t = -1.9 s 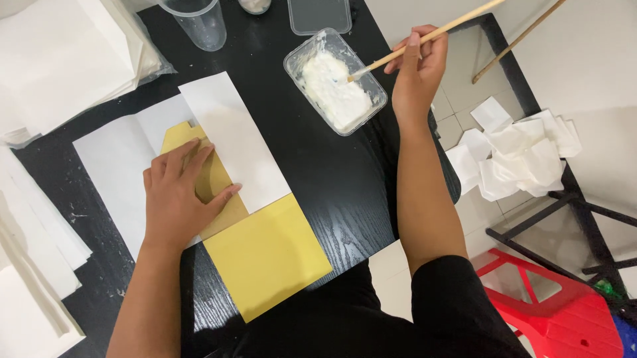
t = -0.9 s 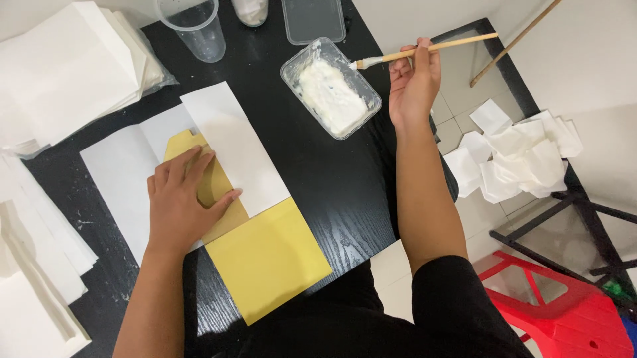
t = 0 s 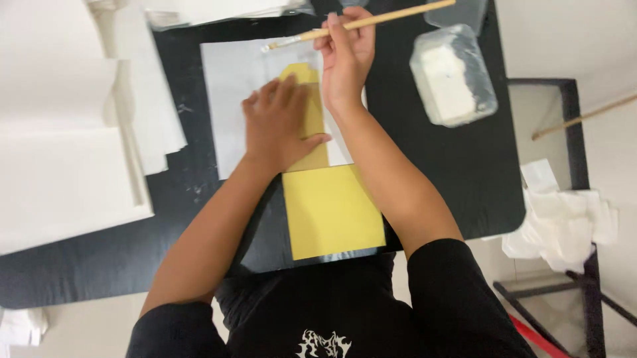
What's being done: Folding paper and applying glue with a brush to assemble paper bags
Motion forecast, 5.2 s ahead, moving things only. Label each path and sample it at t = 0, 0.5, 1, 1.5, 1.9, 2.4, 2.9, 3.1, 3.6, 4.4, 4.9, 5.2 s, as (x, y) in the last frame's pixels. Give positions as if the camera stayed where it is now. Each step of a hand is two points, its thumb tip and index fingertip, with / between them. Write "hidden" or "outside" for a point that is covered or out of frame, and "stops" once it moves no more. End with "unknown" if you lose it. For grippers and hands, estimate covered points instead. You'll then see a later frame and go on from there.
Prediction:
long wooden glue brush: (358, 24) (355, 38) (285, 59) (278, 81) (272, 86) (276, 88) (279, 85) (262, 97) (275, 85) (283, 84) (280, 86) (270, 85)
left hand: (334, 139)/(303, 94) (242, 104)/(241, 86) (225, 99)/(218, 79) (229, 104)/(219, 79) (229, 105)/(220, 80) (229, 105)/(219, 80) (229, 104)/(220, 81) (228, 104)/(220, 80) (225, 101)/(220, 81) (219, 97)/(219, 80) stops
right hand: (332, 20)/(347, 13) (331, 31)/(341, 24) (231, 103)/(243, 85) (227, 122)/(234, 106) (227, 133)/(231, 116) (225, 130)/(231, 118) (225, 123)/(233, 111) (222, 147)/(223, 134) (225, 125)/(232, 110) (229, 119)/(233, 107) (227, 119)/(233, 105) (233, 131)/(230, 109)

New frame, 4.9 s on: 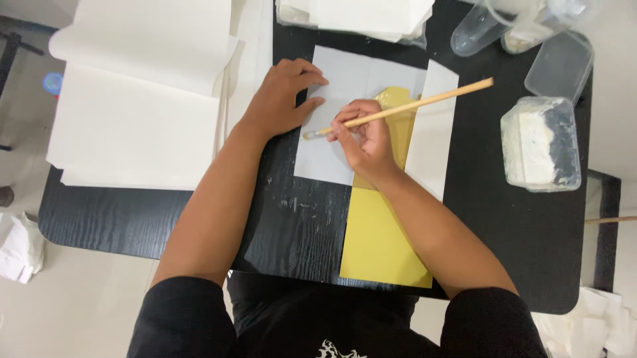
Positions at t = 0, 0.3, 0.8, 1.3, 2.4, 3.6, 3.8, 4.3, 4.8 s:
long wooden glue brush: (398, 109) (385, 105) (399, 104) (404, 99) (457, 73) (360, 38) (363, 35) (389, 25) (387, 25)
left hand: (321, 100)/(326, 84) (319, 97)/(325, 87) (315, 89)/(327, 88) (317, 94)/(327, 88) (328, 101)/(325, 92) (396, 209)/(378, 142) stops
right hand: (335, 125)/(344, 114) (332, 138)/(338, 116) (338, 122)/(350, 108) (342, 114)/(353, 103) (393, 84)/(414, 71) (324, 82)/(334, 68) (325, 75)/(335, 64) (338, 59)/(347, 54) (334, 62)/(344, 56)

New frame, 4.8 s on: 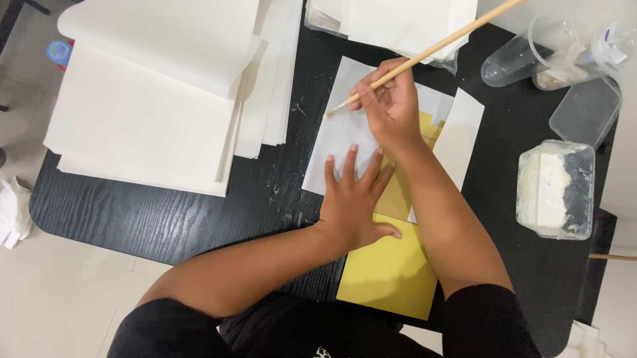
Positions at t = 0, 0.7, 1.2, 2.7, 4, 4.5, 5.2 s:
long wooden glue brush: (424, 56) (388, 76) (417, 63) (401, 74) outside outside outside
left hand: (402, 237)/(391, 164) (402, 234)/(390, 164) (402, 236)/(391, 164) (401, 235)/(391, 165) (406, 240)/(409, 171) stops
right hand: (361, 85)/(373, 79) (342, 113)/(351, 108) (361, 91)/(366, 89) (364, 95)/(372, 83) (623, 212)/(628, 210) outside outside

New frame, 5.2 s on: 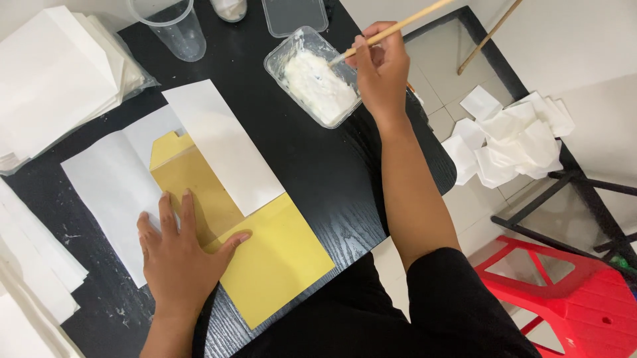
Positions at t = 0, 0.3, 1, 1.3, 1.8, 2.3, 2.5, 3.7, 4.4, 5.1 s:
long wooden glue brush: (390, 32) (395, 36) (403, 28) (326, 46) (92, 85) (66, 102) (65, 109) (67, 110) (67, 108) (57, 120)
left hand: (248, 235)/(184, 193) (247, 236)/(184, 193) (246, 235)/(182, 193) (245, 236)/(181, 195) (249, 233)/(187, 193) (251, 229)/(182, 192) (229, 223)/(157, 194) (218, 210)/(157, 187) stops
right hand: (359, 38)/(362, 37) (346, 60)/(339, 56) (353, 38)/(358, 39) (270, 71)/(282, 69) (48, 139)/(60, 130) (59, 167)/(46, 154) (63, 177)/(48, 163) (67, 174)/(45, 166) (71, 177)/(57, 171) (60, 179)/(49, 170)

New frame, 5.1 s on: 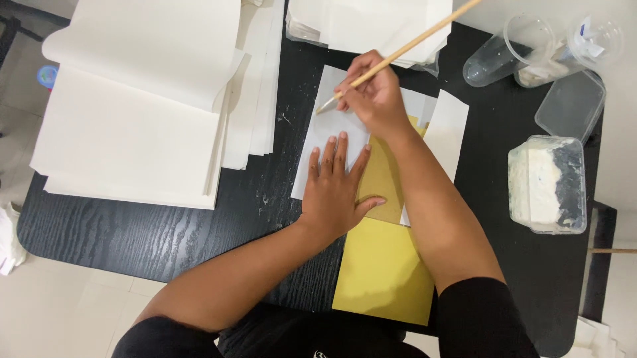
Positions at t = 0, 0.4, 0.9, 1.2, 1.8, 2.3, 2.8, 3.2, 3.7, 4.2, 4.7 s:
long wooden glue brush: (397, 56) (404, 48) (426, 46) (426, 57) (424, 58) (425, 66) (434, 59) (421, 64) (415, 72) (427, 52) (424, 72)
right hand: (341, 87)/(348, 78) (350, 66)/(360, 60) (352, 66)/(360, 63) (352, 68)/(355, 66) (351, 75)/(357, 74) (354, 72)/(358, 63) (359, 67)/(367, 53) (355, 65)/(357, 55) (354, 69)/(352, 59) (357, 58)/(365, 68) (358, 62)/(361, 62)

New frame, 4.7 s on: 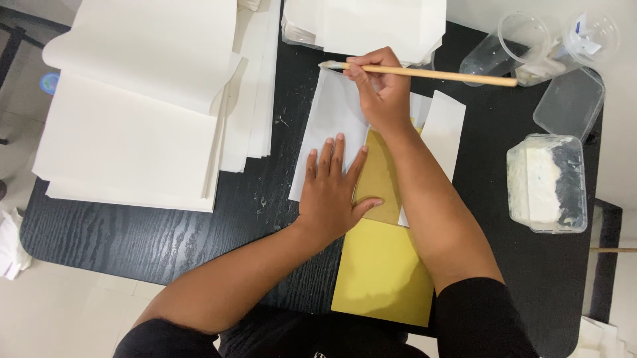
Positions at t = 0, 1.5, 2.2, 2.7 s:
long wooden glue brush: (418, 73) (412, 72) (400, 86) (344, 142)
left hand: (382, 201)/(365, 147) (381, 200)/(365, 146) (381, 201)/(364, 147) (375, 203)/(365, 160)
right hand: (352, 64)/(355, 64) (347, 68)/(346, 68) (343, 75)/(343, 74) (316, 119)/(307, 105)

